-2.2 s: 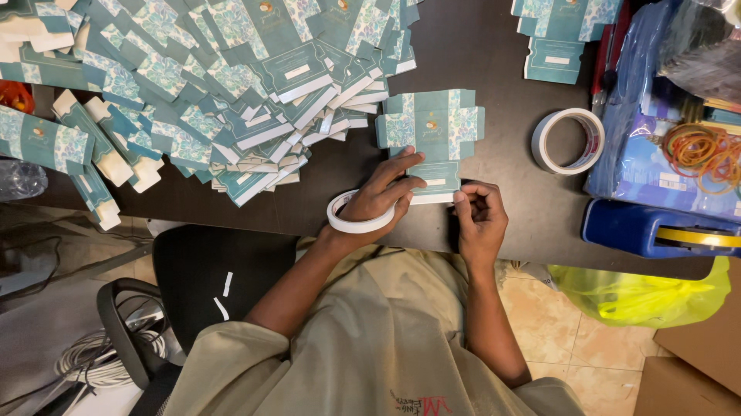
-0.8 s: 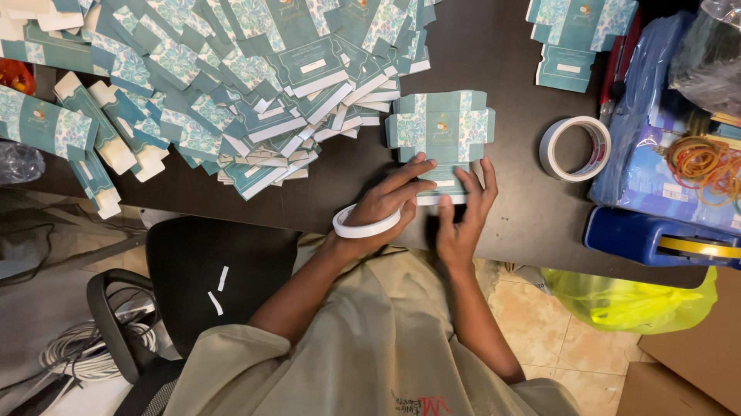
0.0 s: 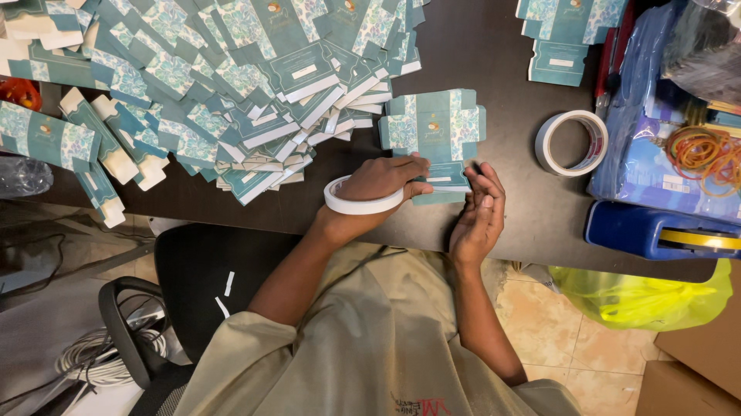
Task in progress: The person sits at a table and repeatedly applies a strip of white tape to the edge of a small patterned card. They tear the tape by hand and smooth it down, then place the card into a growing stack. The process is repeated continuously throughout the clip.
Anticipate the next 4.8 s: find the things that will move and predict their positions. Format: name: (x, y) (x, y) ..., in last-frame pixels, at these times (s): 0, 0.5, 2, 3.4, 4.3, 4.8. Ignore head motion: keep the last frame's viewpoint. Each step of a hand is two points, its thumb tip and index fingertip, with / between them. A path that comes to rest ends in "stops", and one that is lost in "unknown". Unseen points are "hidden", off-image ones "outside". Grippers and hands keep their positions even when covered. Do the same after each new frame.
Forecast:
narrow white tape roll: (364, 195) (370, 201) (386, 232) (377, 231) (379, 231) (374, 235)
teal floral card: (433, 136) (434, 139) (253, 18) stops
left hand: (434, 187)/(431, 173) (434, 208)/(429, 177) (441, 229)/(458, 188) (425, 223)/(449, 184) (434, 230)/(454, 203) (437, 219)/(430, 214)
right hand: (489, 197)/(479, 178) (485, 196)/(475, 178) (433, 224)/(428, 220) (423, 232)/(427, 218) (438, 233)/(436, 221) (460, 222)/(466, 213)

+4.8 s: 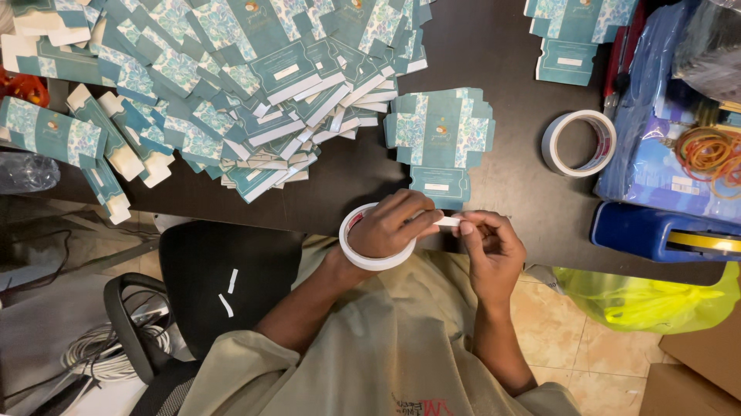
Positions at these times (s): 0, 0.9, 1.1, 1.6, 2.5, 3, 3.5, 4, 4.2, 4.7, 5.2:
narrow white tape roll: (377, 237) (378, 221) (378, 220) (381, 223) (370, 214) (369, 219) (366, 214) (361, 211) (361, 211) (341, 233) (399, 222)
left hand: (441, 222)/(434, 217) (434, 199)/(433, 191) (435, 199)/(434, 191) (438, 196)/(436, 186) (423, 208)/(402, 174) (422, 208)/(403, 174) (421, 204)/(403, 174) (415, 204)/(403, 172) (416, 205)/(404, 171) (412, 234)/(416, 196) (444, 246)/(459, 218)
right hand: (464, 224)/(470, 216) (460, 201)/(476, 190) (461, 200)/(474, 191) (459, 203)/(478, 186) (445, 205)/(463, 179) (443, 206)/(462, 183) (450, 202)/(464, 179) (449, 204)/(463, 179) (452, 203)/(465, 180) (476, 212)/(475, 206) (426, 243)/(430, 227)

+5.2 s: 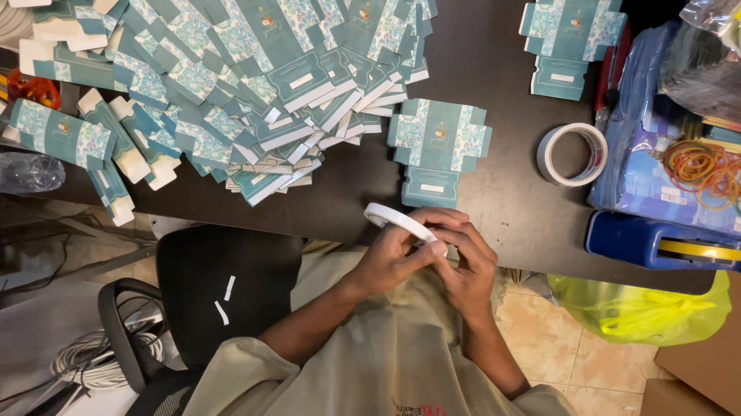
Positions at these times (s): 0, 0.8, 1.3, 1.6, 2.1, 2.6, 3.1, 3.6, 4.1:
narrow white tape roll: (401, 224) (385, 218) (387, 214) (389, 214) (390, 215) (390, 217) (366, 205) stops
left hand: (445, 246)/(459, 221) (433, 206)/(433, 198) (428, 209)/(426, 201) (429, 207)/(427, 202) (430, 208)/(427, 203) (429, 210)/(426, 206) (409, 195)/(418, 190) stops
right hand: (426, 245)/(431, 230) (472, 216)/(481, 201) (449, 212)/(459, 199) (450, 212)/(460, 200) (451, 212)/(461, 201) (456, 208)/(461, 201) stops

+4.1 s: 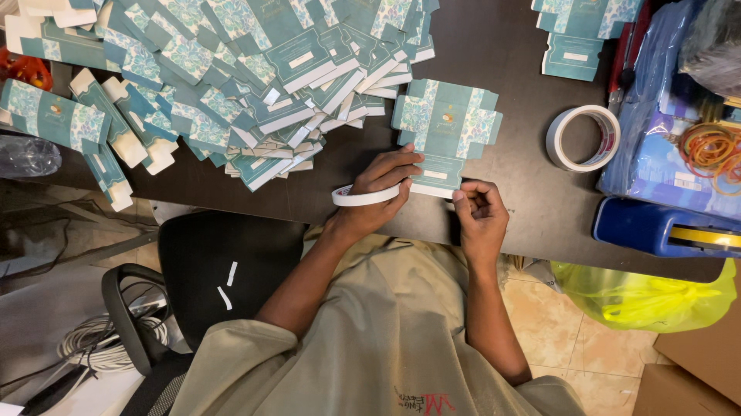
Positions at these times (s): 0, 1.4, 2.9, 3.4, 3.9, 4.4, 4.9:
narrow white tape roll: (367, 194) (364, 192) (353, 186) (252, 171) (398, 205) (395, 210) (390, 210)
teal floral card: (446, 129) (444, 130) (445, 125) outside (260, 0) stops
left hand: (411, 179)/(422, 175) (400, 183)/(421, 172) (415, 157)/(417, 152) (296, 107)/(279, 68) (424, 202)/(458, 154) (450, 212)/(460, 199) (445, 206)/(441, 197)
right hand: (459, 191)/(465, 187) (411, 179)/(435, 151) (498, 184)/(483, 167) (498, 185)/(479, 168) (412, 223)/(424, 200) (448, 216)/(451, 201) (475, 206)/(479, 198)

